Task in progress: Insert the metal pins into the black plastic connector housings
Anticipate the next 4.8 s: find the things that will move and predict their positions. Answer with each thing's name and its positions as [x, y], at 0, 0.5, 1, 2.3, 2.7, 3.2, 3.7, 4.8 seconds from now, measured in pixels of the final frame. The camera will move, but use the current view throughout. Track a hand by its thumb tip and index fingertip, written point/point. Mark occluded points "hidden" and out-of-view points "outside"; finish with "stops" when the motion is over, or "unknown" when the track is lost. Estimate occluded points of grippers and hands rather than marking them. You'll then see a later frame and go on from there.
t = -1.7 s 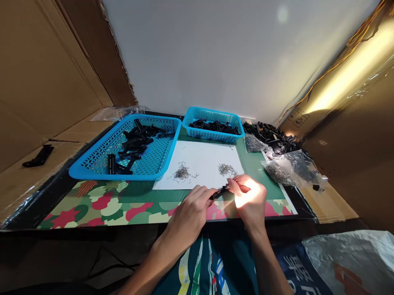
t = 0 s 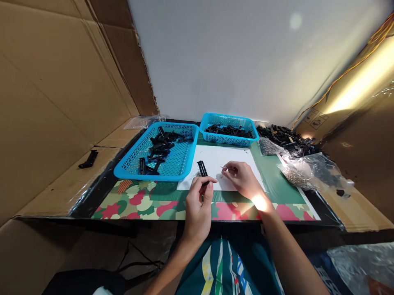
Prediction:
black plastic connector housing: [203, 172] [204, 172] [210, 172] [225, 187] [234, 191] [231, 189] [232, 190] [230, 188]
thin metal rod tool: hidden hidden hidden hidden [252, 209] [250, 221] [247, 227] [248, 223]
left hand: [211, 182]/[215, 182] [212, 183]/[217, 183] [216, 182]/[219, 188] [231, 198]/[228, 206] [237, 205]/[237, 214] [223, 199]/[224, 185] [225, 200]/[225, 193] [223, 198]/[220, 199]
right hand: [224, 171]/[222, 175] [224, 177]/[222, 179] [219, 181]/[221, 185] [233, 196]/[232, 201] [241, 207]/[247, 217] [237, 203]/[235, 211] [236, 205]/[233, 219] [233, 204]/[230, 210]

